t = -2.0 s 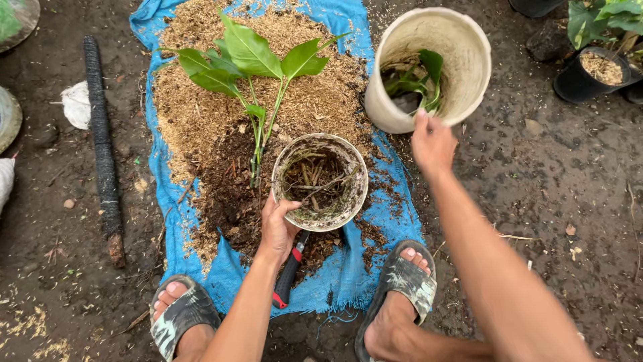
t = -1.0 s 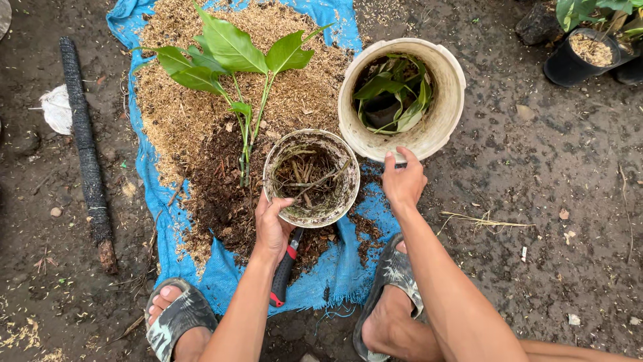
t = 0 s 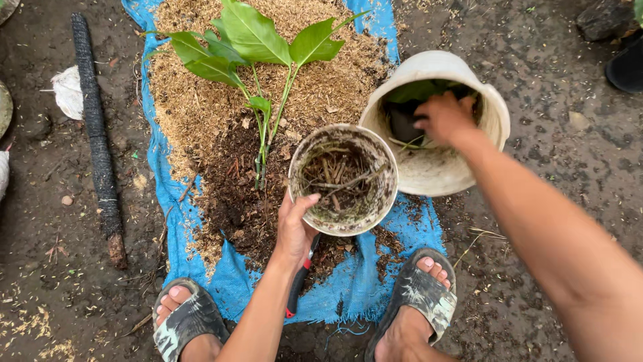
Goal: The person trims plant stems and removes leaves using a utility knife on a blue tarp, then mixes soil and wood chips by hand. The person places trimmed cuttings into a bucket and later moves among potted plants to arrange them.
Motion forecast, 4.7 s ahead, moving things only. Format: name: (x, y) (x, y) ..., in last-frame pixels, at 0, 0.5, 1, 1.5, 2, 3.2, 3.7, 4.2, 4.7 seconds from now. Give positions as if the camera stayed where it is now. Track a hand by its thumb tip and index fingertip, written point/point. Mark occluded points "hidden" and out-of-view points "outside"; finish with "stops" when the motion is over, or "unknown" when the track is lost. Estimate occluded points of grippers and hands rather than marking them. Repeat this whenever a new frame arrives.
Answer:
small dirty white pot: (343, 180) (361, 157) (359, 167) (405, 123) (479, 96) outside outside outside outside
tall white bucket: (434, 123) (470, 49) (466, 34) (466, 34) (466, 34) hidden hidden hidden hidden
small black nursery pot: (406, 121) (456, 60) (441, 66) hidden hidden hidden hidden hidden hidden
left hand: (314, 197)/(309, 179) (332, 175)/(330, 155) (328, 187)/(325, 168) (369, 126)/(375, 127) (451, 45)/(418, 70) outside outside outside outside
right hand: (416, 125)/(414, 113) (458, 84)/(474, 70) (471, 78)/(468, 59) (472, 84)/(442, 99) (540, 118)/(518, 113) outside outside outside outside

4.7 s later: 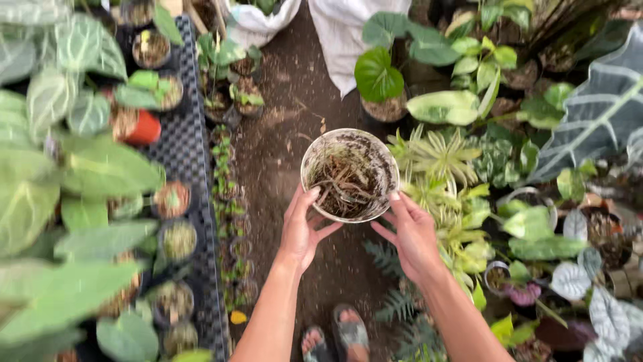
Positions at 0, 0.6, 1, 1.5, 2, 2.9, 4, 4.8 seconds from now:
small dirty white pot: (350, 175) (345, 8) outside outside outside outside outside outside
left hand: (313, 191)/(310, 174) outside/(311, 6) outside outside outside outside outside outside/(56, 73)
right hand: (394, 196)/(381, 188) (373, 29)/(367, 29) (391, 9)/outside (414, 4)/(406, 1) outside outside outside outside/(133, 1)

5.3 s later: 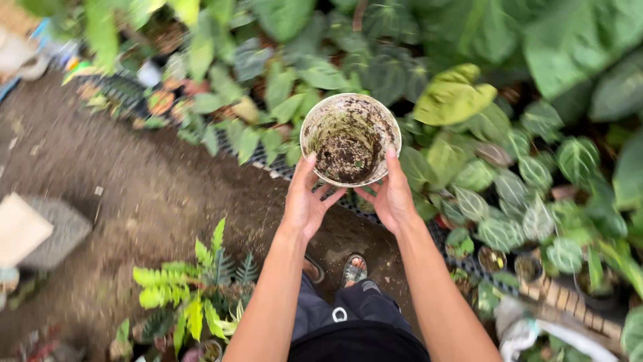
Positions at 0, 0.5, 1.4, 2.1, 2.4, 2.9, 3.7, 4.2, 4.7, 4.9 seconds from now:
small dirty white pot: (351, 140) (204, 134) outside outside outside outside outside outside outside outside
left hand: (311, 157)/(316, 146) (174, 164)/(196, 161) outside outside outside outside outside outside outside outside
right hand: (393, 153)/(373, 151) (243, 132)/(241, 138) (6, 20)/(31, 39) outside outside outside outside outside outside outside

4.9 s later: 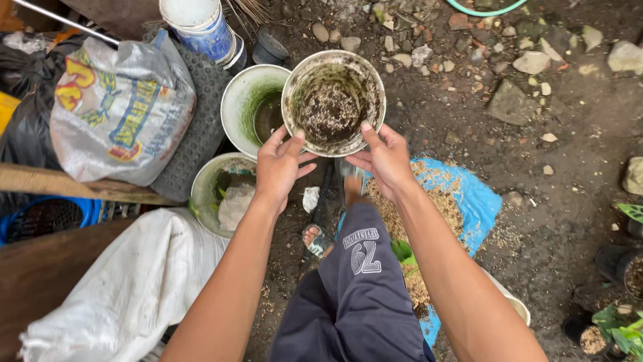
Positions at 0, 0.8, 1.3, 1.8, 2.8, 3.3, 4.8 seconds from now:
small dirty white pot: (334, 103) outside outside (309, 13) (296, 7) (296, 7) hidden
dark gray plastic pot: (269, 48) (269, 51) (264, 49) (285, 18) (297, 6) (297, 6) hidden
left hand: (300, 133)/(297, 121) (274, 52)/(247, 44) (267, 54)/(242, 53) (277, 30)/(260, 25) (359, 36)/(359, 42) (390, 171)/(391, 168) (369, 268)/(363, 260)
right hand: (365, 126)/(353, 125) (316, 13)/(310, 15) (319, 10)/(312, 13) (317, 33)/(323, 34) (368, 51)/(364, 56) (385, 191)/(380, 188) (376, 275)/(380, 266)

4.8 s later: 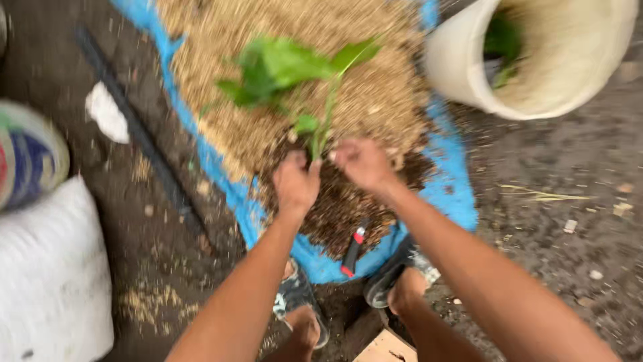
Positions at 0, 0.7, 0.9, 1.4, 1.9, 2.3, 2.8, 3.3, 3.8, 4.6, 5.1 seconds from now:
bunch of leafy plant cuttings: (301, 88) (305, 73) (309, 74) (345, 45) (323, 64) (319, 63) (336, 37) (341, 49) (341, 53) (356, 39) (342, 34)
left hand: (318, 160)/(304, 154) (324, 142)/(320, 122) (330, 157)/(325, 137) (315, 114)/(314, 97) (318, 120)/(320, 98) (334, 124)/(326, 99) (314, 99)/(308, 91) (330, 101)/(320, 101) (335, 102)/(324, 86) (346, 123)/(332, 99) (337, 122)/(340, 112)
right hand: (331, 159)/(335, 146) (325, 128)/(313, 120) (326, 134)/(311, 119) (352, 109)/(340, 91) (333, 111)/(326, 96) (334, 97)/(331, 77) (340, 91)/(333, 61) (334, 100)/(327, 83) (331, 119)/(327, 108) (337, 96)/(332, 86) (326, 102)/(322, 91)

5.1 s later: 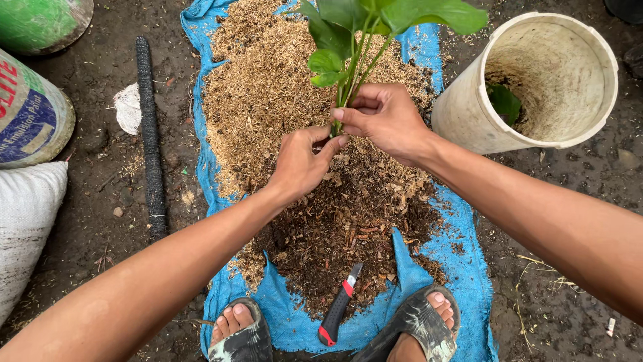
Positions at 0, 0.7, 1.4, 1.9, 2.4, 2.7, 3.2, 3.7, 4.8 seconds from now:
bunch of leafy plant cuttings: (362, 45) (379, 90) (610, 56) (572, 69) (538, 76) stops
red and black utility knife: (340, 305) (340, 305) (340, 305) (340, 305) (344, 290) (338, 312) outside stops
soil and wood chip mix: (337, 219) (337, 219) (337, 219) (337, 219) (337, 219) (337, 219) (334, 219) (334, 141) (332, 158)
left hand: (344, 142)/(348, 136) (346, 142)/(349, 123) (317, 167)/(316, 151) (316, 189)/(302, 160) (344, 298)/(312, 284) (336, 336)/(319, 313) (315, 224)/(274, 234) (331, 153)/(307, 148) (305, 155)/(298, 154)
right hand: (337, 114)/(334, 106) (358, 135)/(355, 112) (517, 82)/(523, 67) (506, 85)/(521, 83) (407, 248)/(410, 225) (407, 276)/(403, 252) (341, 248)/(386, 219) (361, 160)/(376, 134) (363, 160)/(357, 166)

